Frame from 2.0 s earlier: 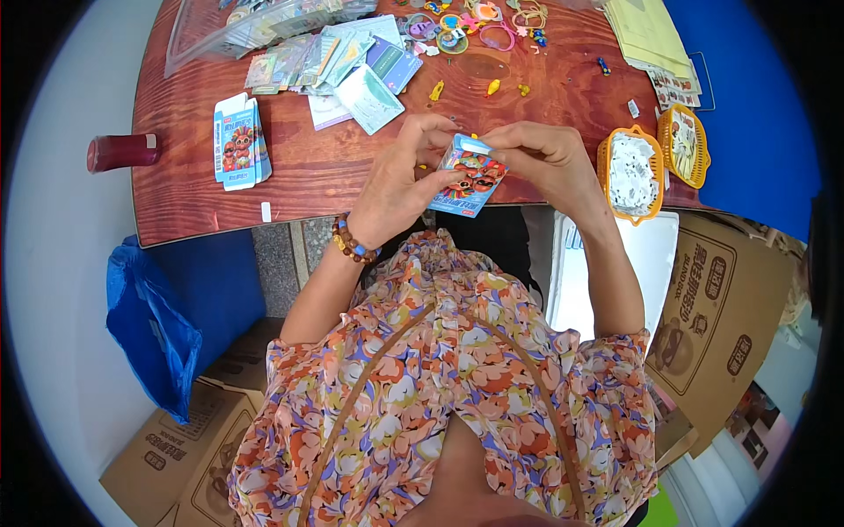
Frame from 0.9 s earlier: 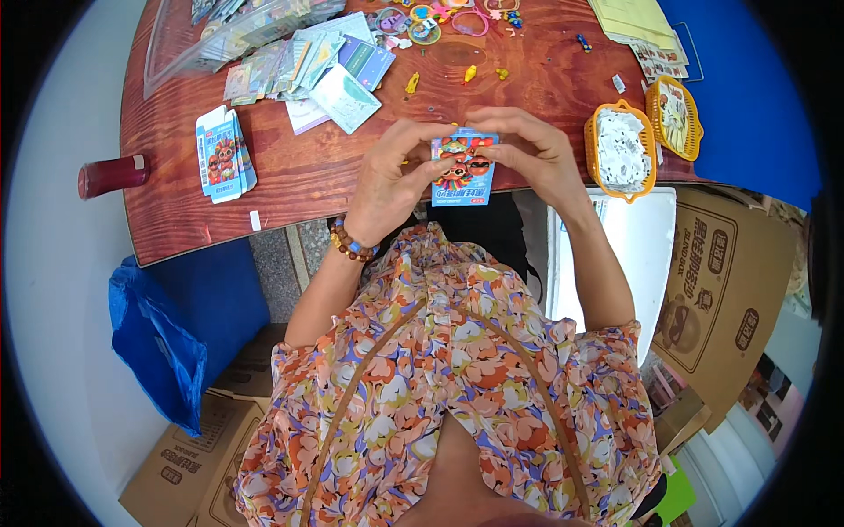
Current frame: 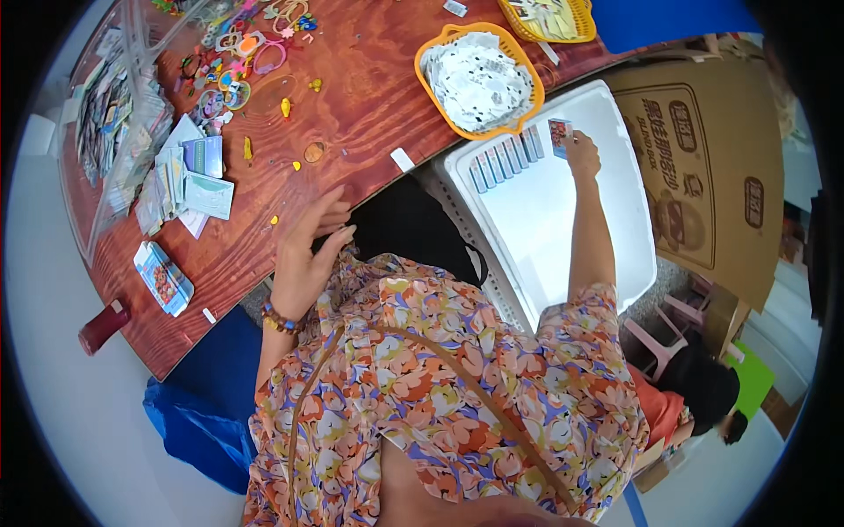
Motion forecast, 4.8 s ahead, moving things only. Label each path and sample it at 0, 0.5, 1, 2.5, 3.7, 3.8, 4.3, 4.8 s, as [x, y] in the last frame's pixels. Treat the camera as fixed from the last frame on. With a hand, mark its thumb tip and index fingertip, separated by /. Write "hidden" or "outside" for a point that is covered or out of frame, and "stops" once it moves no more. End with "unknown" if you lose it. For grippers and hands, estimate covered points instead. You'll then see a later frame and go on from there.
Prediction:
blue cartoon carton: [164, 279] [164, 279] [167, 265] [259, 209] [287, 238] [287, 239] [290, 238] [303, 232]
left hand: [347, 232]/[340, 189] [207, 226]/[185, 215] [179, 256]/[144, 273] [268, 219]/[217, 189] [287, 242]/[251, 204] [287, 243]/[251, 205] [289, 238]/[245, 190] [297, 236]/[269, 193]
right hand: [562, 134]/[567, 133] [537, 137]/[537, 127] [553, 134]/[565, 123] [277, 176]/[259, 160] [279, 186]/[269, 183] [282, 187]/[271, 185] [300, 203]/[268, 197] [314, 186]/[288, 178]

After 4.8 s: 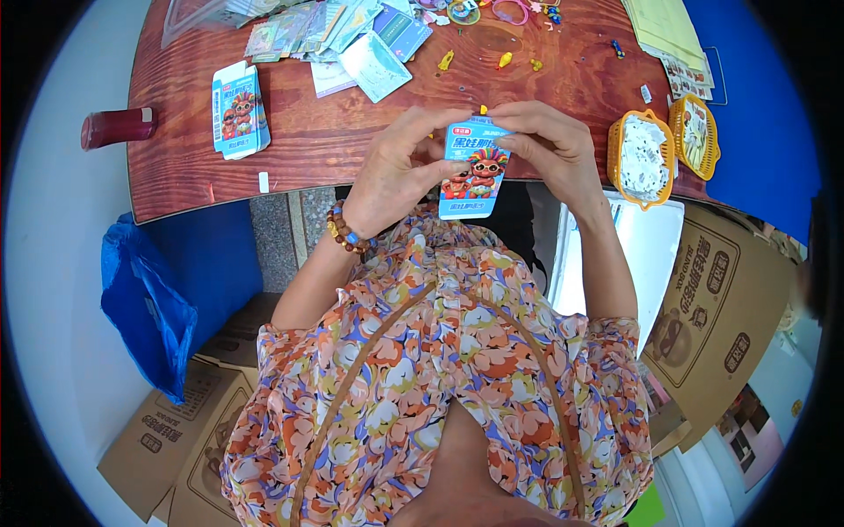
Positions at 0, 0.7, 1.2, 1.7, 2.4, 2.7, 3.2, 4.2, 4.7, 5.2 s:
blue cartoon carton: [473, 169] [451, 118] [411, 109] [374, 106] [407, 92] [416, 99] [425, 95] [440, 85] [439, 86] [433, 83]
purple and teal card: [401, 30] [401, 30] [401, 30] [401, 30] [479, 37] [462, 90] hidden hidden hidden hidden
pink bracelet: [509, 11] [509, 11] [507, 12] [506, 17] [505, 26] [504, 32] [504, 32] [507, 46] [468, 62] hidden
left hand: [461, 167]/[466, 114] [472, 148]/[413, 59] [428, 142]/[385, 86] [394, 135]/[347, 89] [411, 126]/[376, 71] [415, 128]/[392, 66] [427, 130]/[399, 65] [436, 121]/[407, 61] [438, 122]/[409, 63] [434, 118]/[403, 57]
right hand: [507, 140]/[494, 117] [481, 104]/[462, 99] [510, 21]/[520, 20] [441, 26]/[458, 26] [519, 38]/[514, 27] [489, 74]/[485, 64] [481, 77]/[470, 60] [516, 32]/[519, 36] [483, 50]/[483, 51] [503, 45]/[495, 38]

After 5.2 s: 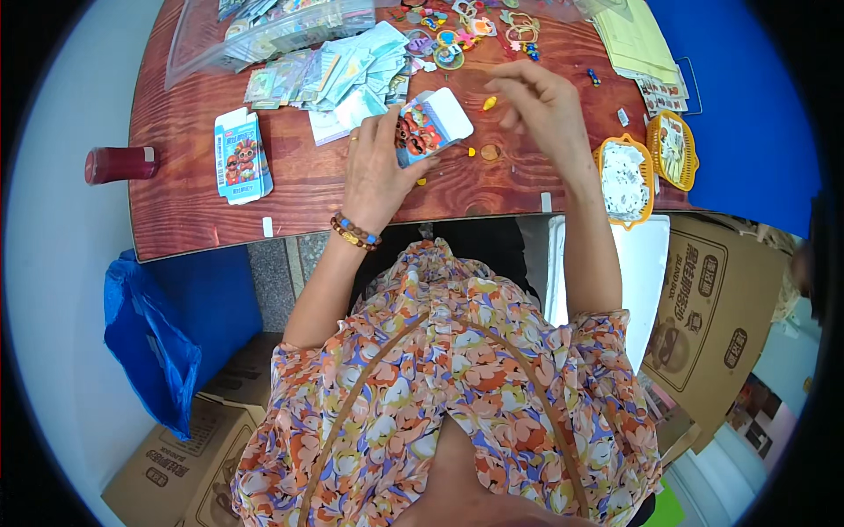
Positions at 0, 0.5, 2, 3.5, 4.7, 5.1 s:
blue cartoon carton: [426, 129] [429, 131] [489, 165] [507, 176] [505, 150] [502, 152]
left hand: [428, 163]/[398, 105] [431, 166]/[401, 110] [488, 197]/[474, 137] [502, 205]/[493, 145] [508, 179]/[494, 127] [503, 181]/[489, 126]
right hand: [490, 91]/[482, 84] [498, 105]/[498, 94] [613, 174]/[617, 173] [633, 174]/[631, 169] [666, 164]/[664, 163] [670, 167]/[670, 166]

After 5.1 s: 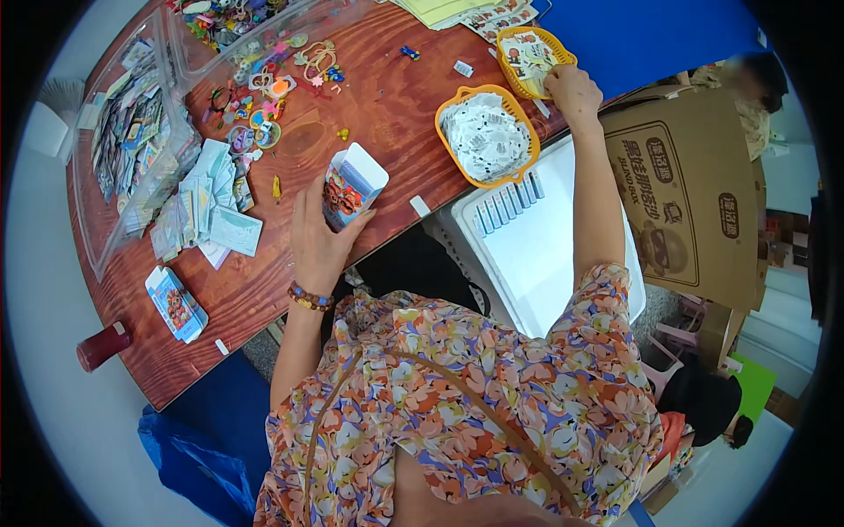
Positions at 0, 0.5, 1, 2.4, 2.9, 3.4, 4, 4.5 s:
blue cartoon carton: [350, 188] [347, 191] [342, 191] [320, 184] [321, 215] [325, 232] [330, 244] [336, 246]
left hand: [368, 212]/[325, 174] [366, 215]/[323, 176] [362, 217]/[317, 177] [347, 205]/[292, 177] [311, 221]/[281, 198] [318, 235]/[301, 208] [320, 243]/[308, 213] [322, 246]/[309, 215]
right hand: [550, 80]/[551, 78] [554, 62]/[553, 63] [567, 62]/[571, 62] [335, 207]/[320, 174] [340, 206]/[326, 182] [335, 202]/[328, 193] [340, 208]/[324, 202] [342, 198]/[326, 198]

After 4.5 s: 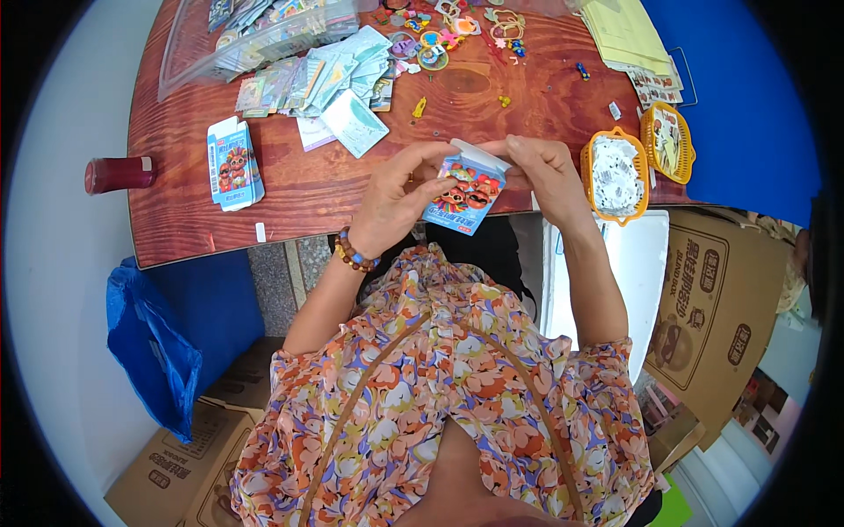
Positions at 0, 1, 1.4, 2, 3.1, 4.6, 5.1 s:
blue cartoon carton: [464, 190] [458, 196] [461, 194] [464, 202] [459, 213] stops
left hand: [450, 183]/[452, 148] [451, 187]/[437, 153] [452, 187]/[453, 151] [454, 192]/[462, 153] [454, 208]/[467, 161] [454, 203]/[471, 171] [453, 200]/[460, 167]
right hand: [499, 152]/[479, 143] [486, 175]/[472, 158] [491, 183]/[480, 161] [503, 180]/[488, 167] [484, 197]/[473, 178] [496, 204]/[481, 184] [489, 207]/[481, 180]

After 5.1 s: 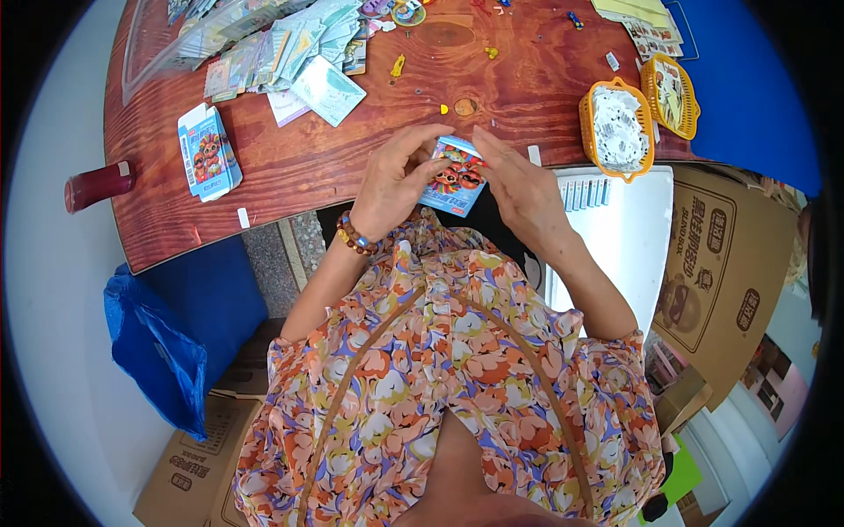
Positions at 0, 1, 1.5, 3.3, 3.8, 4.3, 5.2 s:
blue cartoon carton: [454, 177] [445, 174] [450, 172] [599, 196] hidden hidden hidden
blue cartoon carton: [207, 153] [207, 153] [207, 153] [207, 153] [207, 153] [206, 147] [395, 124]
left hand: [444, 164]/[449, 128] [437, 159]/[453, 127] [438, 156]/[444, 125] [436, 207]/[445, 165] [283, 147]/[269, 128] [226, 145]/[170, 151] [409, 157]/[371, 103]
right hand: [484, 170]/[474, 141] [475, 168]/[461, 141] [471, 165]/[466, 130] [610, 181]/[613, 183] [602, 179]/[604, 176] [610, 175]/[613, 178] [489, 143]/[482, 115]

